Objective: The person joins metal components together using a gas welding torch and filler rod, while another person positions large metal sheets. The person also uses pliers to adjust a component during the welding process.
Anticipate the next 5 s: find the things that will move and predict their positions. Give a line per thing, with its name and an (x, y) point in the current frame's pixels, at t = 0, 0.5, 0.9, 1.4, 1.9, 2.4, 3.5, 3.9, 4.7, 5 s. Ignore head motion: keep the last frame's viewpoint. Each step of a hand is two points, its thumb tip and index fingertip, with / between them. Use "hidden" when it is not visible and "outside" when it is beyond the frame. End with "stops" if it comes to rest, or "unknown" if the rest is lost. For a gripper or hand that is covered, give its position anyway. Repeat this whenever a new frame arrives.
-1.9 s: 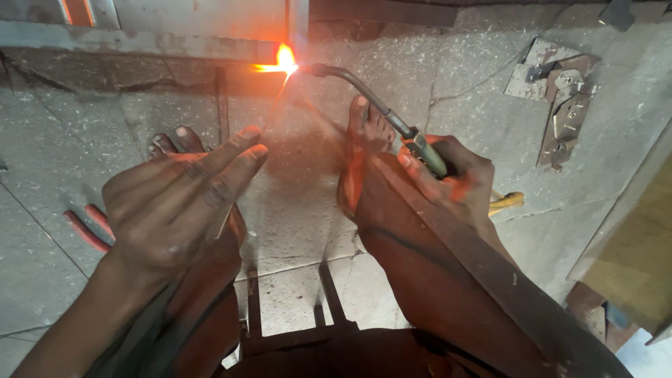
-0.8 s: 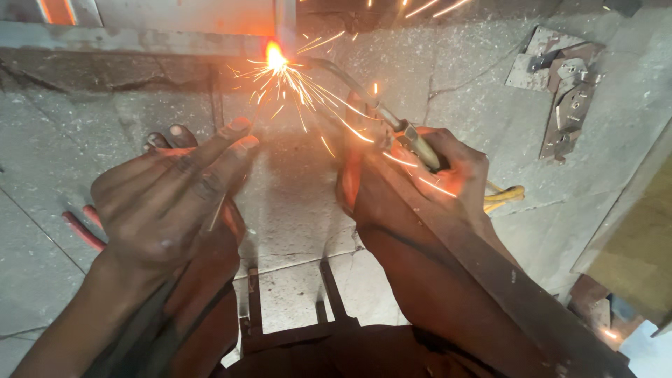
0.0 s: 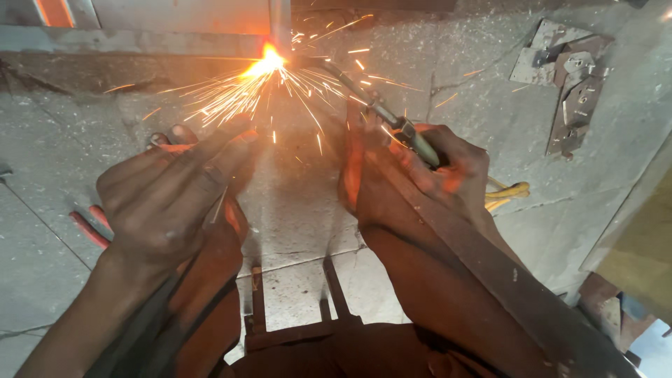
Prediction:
gas welding torch with green handle: (390, 117) (388, 119) (390, 122) (388, 123) (387, 123) (392, 122) (378, 117) (322, 101) (313, 88) (316, 93)
thin filler rod: (246, 134) (246, 132) (250, 130) (252, 129) (252, 129) (212, 146) outside outside outside outside
left hand: (208, 143)/(248, 131) (225, 142)/(249, 131) (227, 147)/(250, 134) (232, 148)/(252, 133) (226, 148)/(252, 135) (225, 166)/(238, 155) outside outside (10, 189)/outside (14, 192)/outside
right hand: (395, 151)/(403, 137) (395, 149)/(401, 133) (396, 153)/(401, 137) (397, 153)/(401, 138) (395, 153)/(401, 138) (397, 152)/(409, 138) (397, 159)/(403, 125) (336, 168)/(343, 131) (327, 144)/(340, 116) (331, 145)/(337, 118)

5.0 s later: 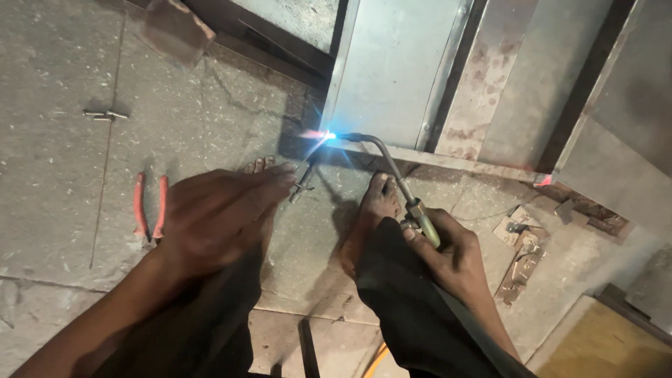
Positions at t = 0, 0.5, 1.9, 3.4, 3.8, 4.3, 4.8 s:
left hand: (276, 196)/(286, 178) (284, 197)/(292, 183) (286, 200)/(297, 183) (285, 196)/(296, 181) (280, 200)/(296, 183) (289, 202)/(293, 185) (280, 204)/(287, 186)

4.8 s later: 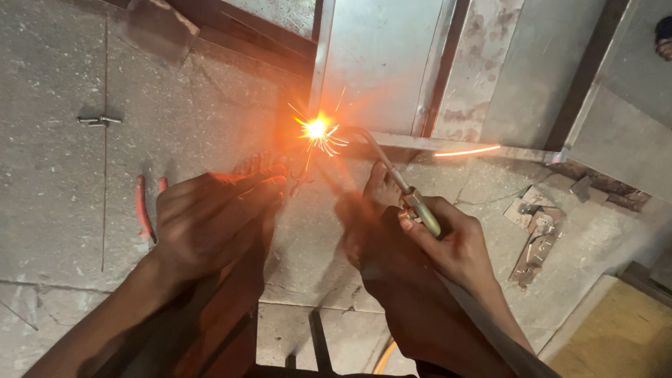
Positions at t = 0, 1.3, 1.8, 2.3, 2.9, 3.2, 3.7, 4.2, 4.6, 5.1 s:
gas welding torch with green handle: (405, 189) (448, 185) (489, 212) (457, 220) (448, 221) (449, 218) (442, 211) (445, 209) (444, 209) (452, 211)
thin filler rod: (288, 169) (277, 167) (265, 166) (373, 161) (370, 159) (368, 158) stops
ribbed sheet metal panel with raised edges: (460, 73) (460, 73) (436, 67) (502, 54) (474, 71) stops
left hand: (267, 205)/(270, 188) (256, 209)/(252, 187) (237, 181)/(246, 174) (349, 176)/(368, 172) (348, 174)/(353, 170) (348, 174)/(356, 167) (354, 171)/(359, 163) (354, 170)/(357, 163) (356, 172)/(349, 172) (355, 167)/(349, 167)
right hand: (405, 222)/(409, 206) (433, 227)/(441, 206) (460, 233)/(461, 236) (439, 249)/(445, 247) (433, 249)/(439, 246) (433, 248)/(441, 241) (428, 240)/(438, 230) (433, 235)/(441, 221) (431, 234)/(441, 220) (435, 240)/(448, 223)

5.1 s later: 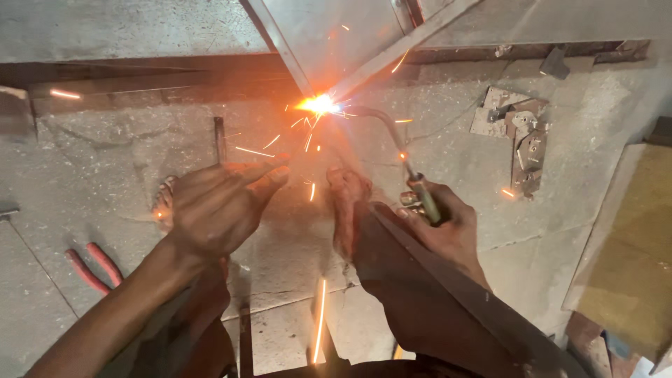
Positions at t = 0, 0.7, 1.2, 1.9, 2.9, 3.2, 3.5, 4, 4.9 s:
left hand: (281, 179)/(274, 181) (271, 183)/(275, 175) (276, 189)/(278, 182) (274, 188)/(275, 183) (274, 186)/(271, 184) (274, 185)/(273, 179) (276, 184)/(271, 178) (277, 177)/(249, 200) (281, 176)/(270, 176)
right hand: (403, 209)/(412, 186) (395, 208)/(407, 189) (392, 209)/(406, 197) (391, 204)/(406, 193) (390, 203)/(406, 190) stops

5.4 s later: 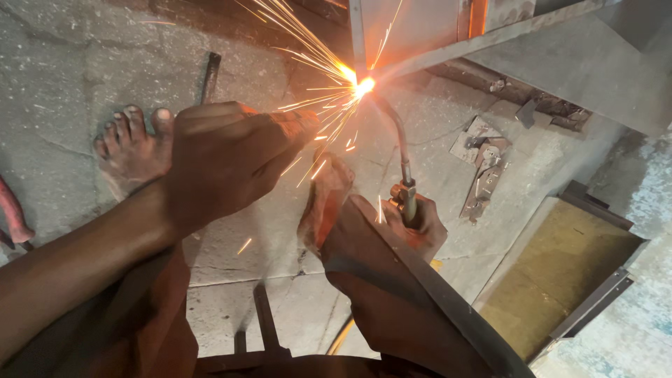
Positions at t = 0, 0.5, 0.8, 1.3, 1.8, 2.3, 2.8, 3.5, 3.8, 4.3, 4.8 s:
left hand: (306, 146)/(300, 137) (307, 140)/(290, 139) (307, 136)/(301, 131) (311, 139)/(291, 143) (312, 138)/(295, 137) (310, 136)/(271, 153) (307, 133)/(270, 150) (308, 136)/(287, 139) (308, 135)/(285, 141) (310, 137)/(286, 141) (311, 133)/(289, 134)

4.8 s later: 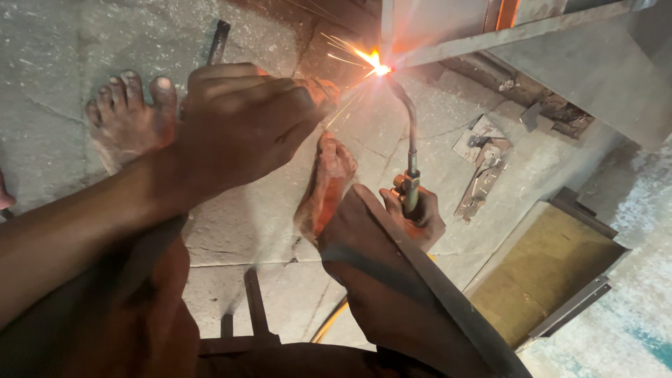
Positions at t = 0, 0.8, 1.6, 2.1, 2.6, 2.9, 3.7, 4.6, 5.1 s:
gas welding torch with green handle: (413, 167) (413, 166) (414, 165) (416, 165) (415, 165) (404, 169) (532, 162) (390, 119) (390, 114)
thin filler rod: (340, 93) (333, 95) (338, 87) (316, 85) (303, 56) hidden hidden outside outside
ribbed sheet metal panel with raised edges: (478, 22) (478, 22) (478, 22) (478, 22) (478, 22) (478, 22) outside outside outside
left hand: (324, 114)/(302, 113) (319, 113)/(289, 118) (324, 112)/(304, 111) (318, 90)/(290, 94) (305, 59)/(275, 67) (165, 68)/(138, 47) outside outside outside
right hand: (384, 188)/(405, 181) (385, 188)/(406, 179) (387, 187)/(407, 177) (388, 187)/(410, 178) (388, 188)/(409, 180) (384, 194)/(402, 186) (489, 180)/(489, 178) (376, 156)/(384, 144) (377, 151)/(385, 139)

